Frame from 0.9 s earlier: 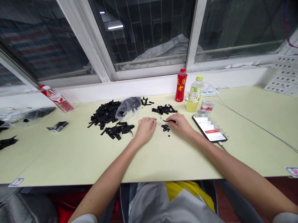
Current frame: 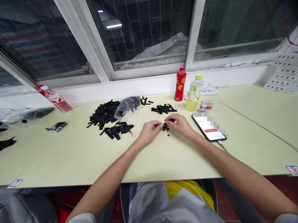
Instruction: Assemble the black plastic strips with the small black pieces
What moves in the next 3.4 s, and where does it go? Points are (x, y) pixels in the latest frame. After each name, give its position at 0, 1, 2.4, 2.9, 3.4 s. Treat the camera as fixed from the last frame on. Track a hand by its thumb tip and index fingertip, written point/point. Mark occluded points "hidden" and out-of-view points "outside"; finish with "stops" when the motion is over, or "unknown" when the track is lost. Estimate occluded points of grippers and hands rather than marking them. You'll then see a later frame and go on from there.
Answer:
black plastic strip: (170, 121) (169, 120) (169, 124) (168, 122) (166, 125)
left hand: (163, 126)/(164, 127) (161, 131)/(160, 133) (166, 128)/(165, 130) (166, 127)/(164, 130) (166, 126)/(167, 128)

